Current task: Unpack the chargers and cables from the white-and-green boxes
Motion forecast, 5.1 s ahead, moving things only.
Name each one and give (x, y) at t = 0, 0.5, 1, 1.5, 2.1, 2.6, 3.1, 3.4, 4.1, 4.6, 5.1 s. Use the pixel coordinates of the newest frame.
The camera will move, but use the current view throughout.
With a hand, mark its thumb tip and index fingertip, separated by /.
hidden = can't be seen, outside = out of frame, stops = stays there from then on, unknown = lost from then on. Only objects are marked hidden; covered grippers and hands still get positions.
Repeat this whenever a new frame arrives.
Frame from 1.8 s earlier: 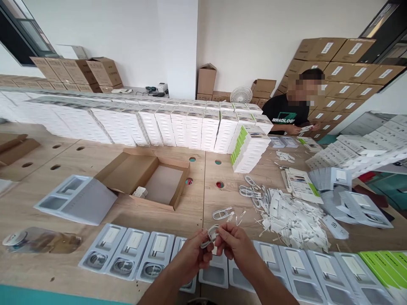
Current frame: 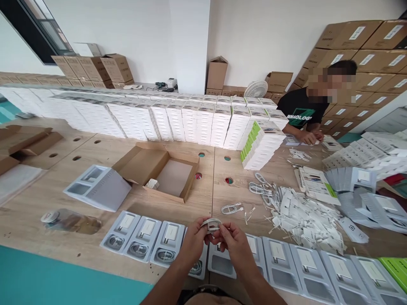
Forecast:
coiled white cable: (212, 225) (216, 231) (224, 261) stops
coiled white cable: (232, 208) (232, 208) (232, 208) (232, 208) (232, 208) (231, 201) (231, 211) (225, 214) (225, 216) (224, 222) (224, 223)
left hand: (210, 225)/(216, 222) (215, 229)/(220, 229) (211, 254)/(218, 240) (212, 262)/(217, 256) unknown
right hand: (220, 224)/(218, 229) (223, 227)/(221, 227) (234, 263)/(231, 264) (224, 268)/(227, 271) (237, 218)/(232, 208) (238, 201)/(237, 203) (238, 206)/(239, 208) (233, 204)/(232, 208) (238, 219)/(233, 212) (237, 219)/(231, 219) (235, 221)/(236, 228)

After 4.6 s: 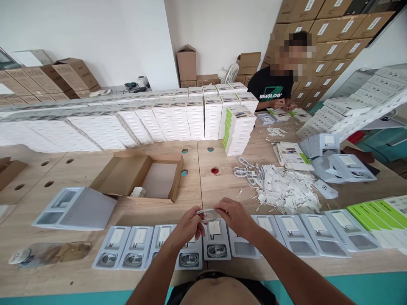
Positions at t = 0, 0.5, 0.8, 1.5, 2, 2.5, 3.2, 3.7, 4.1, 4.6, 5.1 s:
coiled white cable: (208, 214) (209, 215) (207, 214) (209, 219) (243, 242) (242, 242) (244, 247) stops
coiled white cable: hidden hidden hidden hidden hidden hidden (266, 193) (273, 166) (261, 208) (234, 245) (245, 233)
left hand: (203, 217)/(204, 217) (209, 215)/(210, 219) (206, 213)/(208, 220) (207, 218)/(210, 224) (229, 254)/(238, 241) (232, 252)/(239, 248) (227, 253)/(241, 245) (249, 242)/(249, 230) (267, 207)/(260, 204) (233, 259)/(238, 245) (247, 248)/(248, 238)
right hand: (218, 208)/(213, 210) (218, 211)/(220, 216) (212, 207)/(213, 213) (213, 218)/(213, 215) (256, 246)/(253, 248) (246, 257)/(240, 252) (269, 195)/(266, 192) (271, 170)/(271, 173) (267, 227)/(262, 229) (250, 234)/(246, 240) (248, 225)/(247, 229)

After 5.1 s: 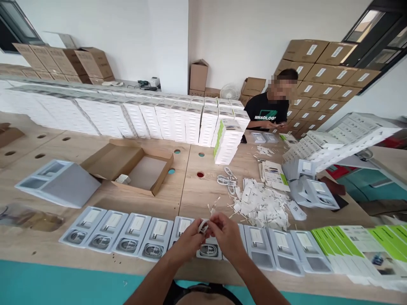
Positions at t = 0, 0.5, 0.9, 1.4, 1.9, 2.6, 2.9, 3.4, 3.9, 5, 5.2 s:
coiled white cable: (204, 226) (208, 213) (210, 213) (210, 212) (207, 219) (212, 220) (213, 226) (238, 247) (231, 248) stops
coiled white cable: hidden hidden hidden hidden hidden hidden hidden hidden hidden (226, 179) (222, 187)
left hand: (203, 239)/(207, 231) (207, 215)/(209, 221) (212, 218)/(214, 210) (207, 209)/(209, 221) (208, 210)/(212, 223) (212, 212)/(213, 226) (220, 228)/(215, 231) (224, 247)/(225, 237) (219, 259)/(226, 253) (197, 216)/(196, 215) (206, 189)/(206, 191)
right hand: (208, 219)/(207, 223) (215, 212)/(217, 201) (220, 209)/(219, 208) (222, 215)/(220, 218) (213, 208)/(213, 214) (217, 218)/(218, 210) (220, 228)/(220, 226) (246, 247)/(244, 245) (240, 258)/(234, 256) (232, 177)/(232, 178) (230, 178)/(228, 182)

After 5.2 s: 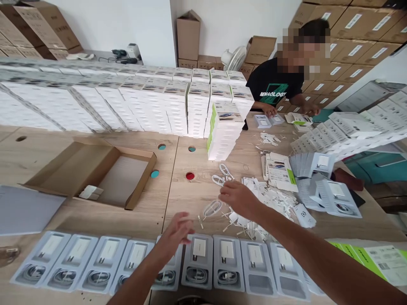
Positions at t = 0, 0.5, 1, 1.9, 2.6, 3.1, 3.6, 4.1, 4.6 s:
coiled white cable: (213, 208) (198, 237) (198, 246) (195, 264) (194, 263) (195, 266) (228, 291) (258, 284) (257, 287)
left hand: (188, 221)/(190, 217) (202, 255)/(200, 253) (203, 265)/(202, 261) (196, 287)/(195, 273) (194, 284)/(192, 282) (201, 286)/(197, 280) outside (215, 286)/(218, 271) (198, 266)/(201, 258)
right hand: (224, 196)/(222, 199) (202, 238)/(199, 239) (203, 251)/(201, 249) (215, 273)/(202, 255) (201, 264)/(200, 269) (204, 270)/(202, 272) (241, 302)/(239, 296) (273, 300)/(262, 290) (248, 247)/(248, 254)

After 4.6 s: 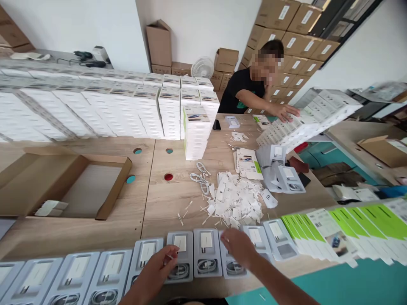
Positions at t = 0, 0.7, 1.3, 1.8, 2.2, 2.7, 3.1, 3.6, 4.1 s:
coiled white cable: hidden (189, 203) (173, 239) (168, 253) (170, 255) (174, 254) (175, 250) (182, 264) (264, 259)
left hand: (176, 260)/(180, 253) (169, 219)/(170, 215) (165, 236)/(169, 251) (160, 248)/(165, 259) (166, 267)/(168, 252) (172, 265)/(173, 266) (171, 256)/(174, 262) (180, 270)/(181, 278) (215, 275)/(218, 259)
right hand: (222, 233)/(223, 240) (204, 190)/(199, 195) (178, 231)/(176, 235) (169, 255)/(175, 245) (183, 256)/(179, 258) (182, 247)/(182, 253) (180, 247)/(178, 251) (190, 270)/(189, 263) (276, 267)/(269, 267)

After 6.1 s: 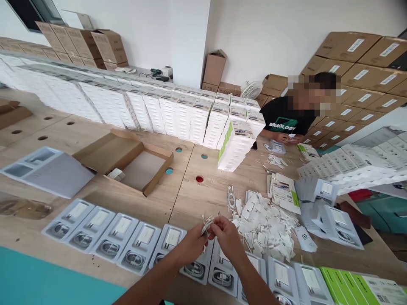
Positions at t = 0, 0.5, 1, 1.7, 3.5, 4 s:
coiled white cable: (207, 226) (205, 246) (201, 264) (203, 253) outside outside
left hand: (212, 234)/(212, 235) (199, 253)/(202, 247) (199, 261)/(200, 267) (199, 256)/(203, 259) unknown
right hand: (211, 222)/(211, 227) (214, 245)/(206, 232) (214, 261)/(212, 265) (208, 248)/(205, 252) outside/(303, 300) (283, 254)/(278, 257)

